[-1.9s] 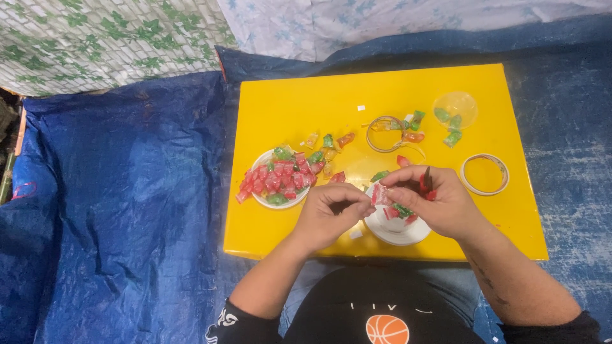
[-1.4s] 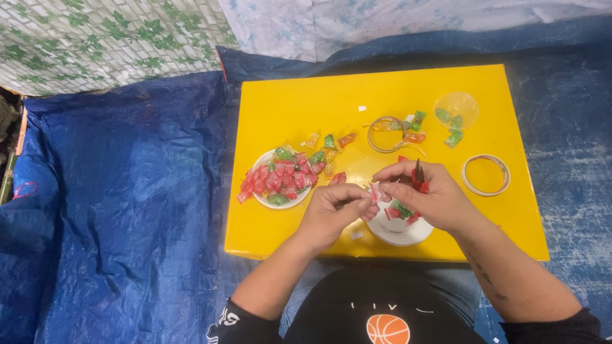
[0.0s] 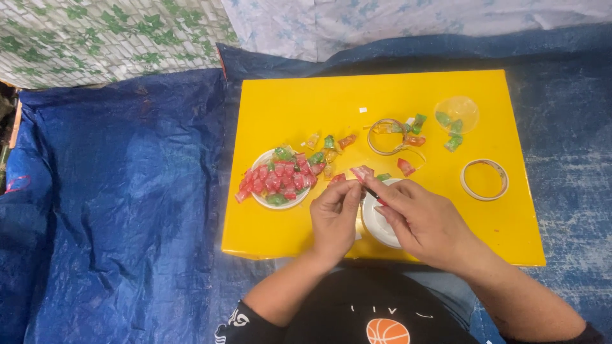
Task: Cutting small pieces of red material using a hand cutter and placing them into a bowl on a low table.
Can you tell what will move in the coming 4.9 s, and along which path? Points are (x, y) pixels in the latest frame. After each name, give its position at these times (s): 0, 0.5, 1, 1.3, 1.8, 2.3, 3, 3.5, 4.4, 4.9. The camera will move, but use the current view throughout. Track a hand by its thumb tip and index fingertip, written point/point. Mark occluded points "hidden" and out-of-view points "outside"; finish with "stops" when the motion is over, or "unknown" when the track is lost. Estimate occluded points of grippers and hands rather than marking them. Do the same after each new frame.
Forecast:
red-handled snips with black blades: (379, 199) (379, 197) (379, 195) (385, 196) (383, 199) (382, 199) (386, 200) (384, 202) (403, 198) (379, 194)
right hand: (384, 214)/(365, 182) (381, 212)/(360, 181) (384, 200)/(358, 176) (389, 203)/(364, 177) (384, 210)/(364, 180) (384, 208)/(363, 181) (387, 211)/(365, 185) (386, 212)/(367, 187) (400, 213)/(388, 174) (386, 208)/(368, 179)

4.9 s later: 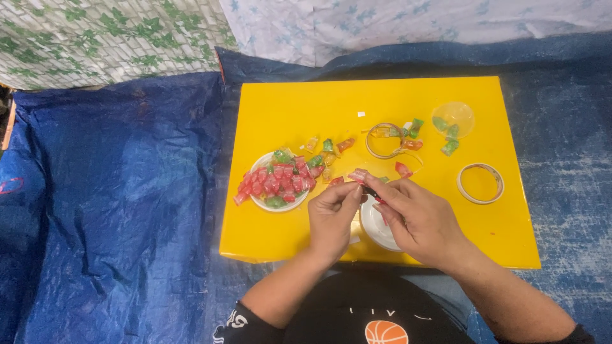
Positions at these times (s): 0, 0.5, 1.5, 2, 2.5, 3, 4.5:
red-handled snips with black blades: (376, 196) (376, 197) (378, 200) (387, 195) (396, 191) (460, 206) (376, 258)
left hand: (359, 191)/(361, 183) (359, 193)/(361, 186) (359, 195)/(359, 187) (361, 197)/(361, 189) (361, 199)/(360, 194) (351, 189)/(355, 190) (367, 194)/(370, 193)
right hand: (383, 210)/(366, 181) (382, 207)/(361, 184) (383, 213)/(364, 184) (382, 207)/(360, 185) (401, 196)/(380, 171) (454, 204)/(448, 198) (368, 269)/(367, 257)

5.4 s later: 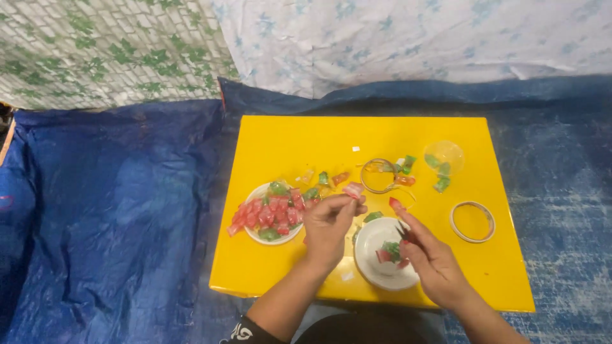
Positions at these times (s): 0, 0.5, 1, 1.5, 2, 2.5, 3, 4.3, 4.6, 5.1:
red-handled snips with black blades: (406, 237) (371, 222) (372, 227) (373, 227) (374, 228) (372, 228) (371, 226) (378, 215) (384, 229) (387, 233)
small red wrapped piece: (355, 191) (352, 200) (351, 204) (348, 205) (351, 206) (349, 206) (350, 205) (359, 206) stops
left hand: (353, 207)/(355, 202) (354, 219)/(355, 213) (355, 224)/(355, 218) stops
right hand: (407, 250)/(394, 218) (375, 240)/(360, 206) (375, 242)/(357, 213) (372, 240)/(352, 213) (378, 241)/(356, 214) (376, 242)/(354, 215) (374, 233)/(351, 212) (381, 241)/(360, 211) (383, 239)/(363, 214) (384, 246)/(366, 210)

